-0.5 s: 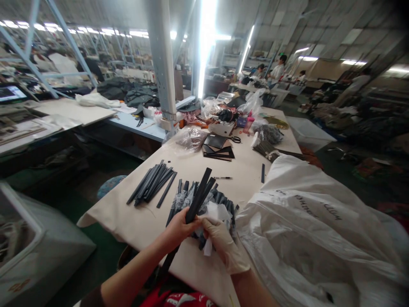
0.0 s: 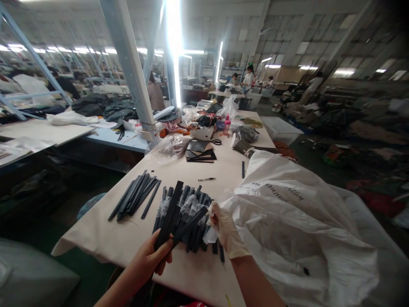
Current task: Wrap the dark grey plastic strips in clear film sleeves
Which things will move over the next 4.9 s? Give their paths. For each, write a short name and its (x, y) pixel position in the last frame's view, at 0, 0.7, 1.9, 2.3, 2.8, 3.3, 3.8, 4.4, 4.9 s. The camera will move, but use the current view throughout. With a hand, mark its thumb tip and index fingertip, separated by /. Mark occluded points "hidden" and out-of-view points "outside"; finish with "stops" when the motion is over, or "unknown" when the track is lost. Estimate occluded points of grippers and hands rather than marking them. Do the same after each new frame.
bunch of dark grey plastic strips: (165, 230) (176, 222) (154, 213) (171, 231) (181, 229) (182, 233) (182, 232) (172, 230) (172, 221)
bunch of clear film sleeves: (211, 225) (201, 235) (191, 223) (187, 225) (206, 230) (209, 229) (207, 226) (207, 218) (189, 229)
left hand: (174, 239)/(171, 239) (183, 233)/(182, 231) (160, 211)/(159, 216) (183, 226)/(179, 234) (193, 221)/(188, 230) (192, 229)/(189, 233) (190, 234)/(192, 241) (183, 235)/(176, 240) (178, 227)/(174, 233)
right hand: (213, 202)/(213, 212) (186, 224)/(185, 231) (197, 202)/(191, 202) (197, 202)/(189, 201) (216, 212)/(206, 215) (204, 217)/(207, 227) (206, 206)/(205, 216) (195, 212)/(196, 217) (190, 210)/(183, 217)

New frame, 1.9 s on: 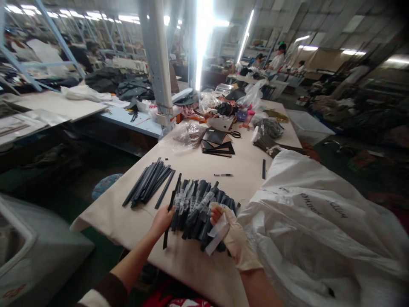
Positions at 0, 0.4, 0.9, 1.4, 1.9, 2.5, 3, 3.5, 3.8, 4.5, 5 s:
bunch of dark grey plastic strips: (171, 209) (198, 241) (213, 244) (219, 254) (220, 253) (202, 243) (201, 231) (180, 210) (182, 202) (208, 240) (225, 255)
bunch of clear film sleeves: (218, 231) (217, 237) (246, 252) (250, 252) (247, 246) (248, 237) (225, 248) (221, 228) (223, 226) (232, 240) (246, 258)
left hand: (178, 208)/(177, 214) (213, 237)/(206, 244) (230, 238)/(219, 244) (235, 254)/(225, 252) (233, 261)/(229, 263) (217, 253)/(206, 255) (210, 241)/(202, 244) (188, 213)/(186, 220) (182, 202)/(183, 207) (223, 252)/(219, 248) (240, 271)/(230, 272)
right hand: (225, 208)/(217, 206) (233, 212)/(219, 208) (263, 234)/(246, 233) (247, 236)/(245, 246) (248, 222)/(242, 231) (234, 227)/(231, 232) (227, 224)/(216, 229) (217, 211)/(210, 209) (225, 207)/(222, 202) (230, 246)/(230, 255) (241, 264)/(241, 268)

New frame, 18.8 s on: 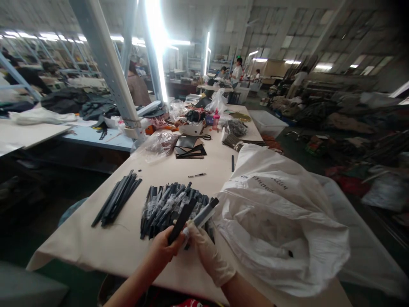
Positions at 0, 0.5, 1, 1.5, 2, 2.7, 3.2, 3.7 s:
bunch of dark grey plastic strips: (177, 229) (180, 210) (178, 206) (229, 223) (197, 222) (174, 233) (181, 233) (195, 240)
clear film sleeve: hidden hidden hidden (252, 222) (233, 214) (198, 220) (198, 231) (225, 228)
left hand: (184, 234)/(179, 239) (186, 213)/(181, 218) (183, 206)/(179, 209) (242, 220)/(235, 227) (209, 223)/(205, 227) (182, 237)/(181, 237) (188, 236)/(183, 245) (203, 241)/(202, 243)
right hand: (198, 213)/(186, 215) (225, 219)/(214, 218) (259, 228)/(259, 229) (252, 224)/(256, 231) (233, 214)/(233, 226) (190, 223)/(189, 232) (217, 214)/(202, 210) (214, 222)/(200, 221)

